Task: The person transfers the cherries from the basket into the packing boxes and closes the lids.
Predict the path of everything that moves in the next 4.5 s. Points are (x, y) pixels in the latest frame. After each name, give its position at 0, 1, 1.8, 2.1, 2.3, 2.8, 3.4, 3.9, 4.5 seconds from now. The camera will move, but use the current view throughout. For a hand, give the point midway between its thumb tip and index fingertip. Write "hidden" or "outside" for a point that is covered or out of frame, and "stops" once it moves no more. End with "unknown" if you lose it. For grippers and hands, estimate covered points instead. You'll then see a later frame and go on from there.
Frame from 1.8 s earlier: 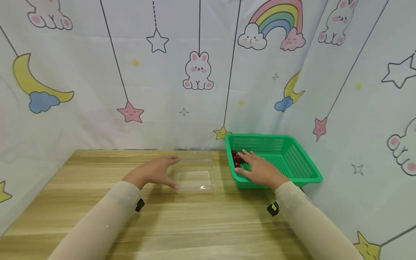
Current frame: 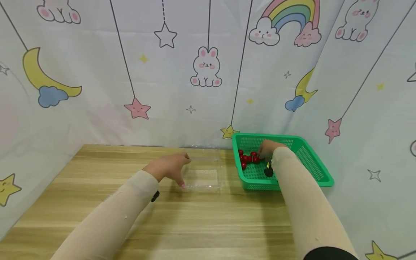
red cherry: (261, 156) (242, 140) (200, 175) (198, 178) (198, 178) (205, 185) stops
right hand: (254, 157) (233, 145) (196, 175) (194, 178) (194, 178) (204, 167) (242, 144) (252, 155) (254, 158)

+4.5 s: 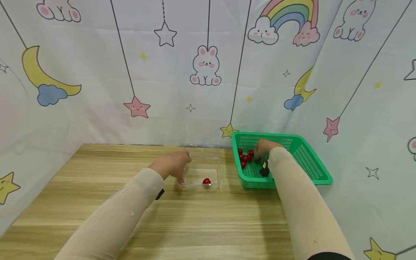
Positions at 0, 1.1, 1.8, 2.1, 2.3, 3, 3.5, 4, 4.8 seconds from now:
red cherry: (256, 158) (238, 136) (205, 169) (198, 175) (197, 178) (194, 183) stops
right hand: (253, 157) (232, 142) (199, 170) (193, 176) (192, 177) (202, 161) (230, 141) (242, 147) (245, 157)

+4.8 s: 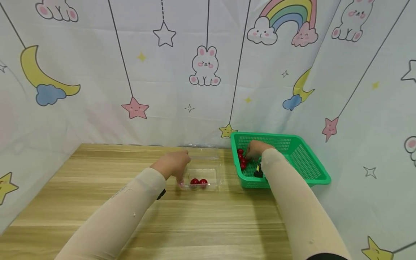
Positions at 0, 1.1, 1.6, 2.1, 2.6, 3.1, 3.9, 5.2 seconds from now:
red cherry: (248, 158) (235, 144) (211, 167) (206, 175) (206, 180) stops
right hand: (244, 158) (229, 146) (205, 168) (202, 176) (201, 177) (213, 156) (239, 146) (248, 152)

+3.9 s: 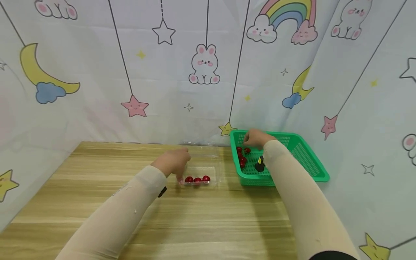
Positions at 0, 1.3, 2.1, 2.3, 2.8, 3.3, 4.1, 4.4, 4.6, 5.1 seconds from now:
red cherry: (247, 150) (251, 150) (234, 135) (223, 143) (203, 166) (194, 173) (189, 172) stops
right hand: (239, 145) (248, 150) (227, 141) (217, 145) (199, 167) (189, 171) (201, 162) (220, 151) (230, 151) (235, 162)

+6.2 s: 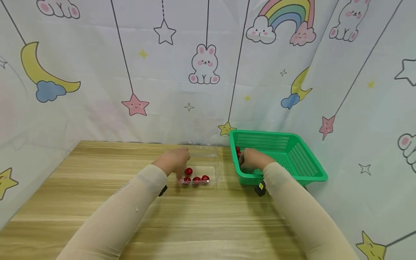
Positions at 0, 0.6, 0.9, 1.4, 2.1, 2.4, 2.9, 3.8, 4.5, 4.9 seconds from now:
red cherry: (242, 162) (242, 146) (224, 154) (209, 173) (209, 178) stops
red cherry: (244, 159) (244, 159) (244, 159) (244, 159) (244, 159) (244, 159) (244, 159) (244, 159) (247, 152) (237, 134)
right hand: (236, 166) (234, 151) (218, 157) (207, 173) (204, 169) (216, 153) (240, 142) (239, 158) (242, 152) (235, 140)

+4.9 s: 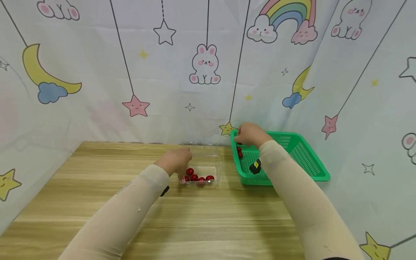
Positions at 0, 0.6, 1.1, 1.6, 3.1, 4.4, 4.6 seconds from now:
red cherry: (238, 134) (205, 160) (199, 172) stops
red cherry: (240, 155) (240, 155) (240, 155) (240, 155) (240, 155) (242, 137) (238, 135)
right hand: (236, 141) (203, 164) (195, 170) (193, 171) (233, 148) (236, 141) (230, 139)

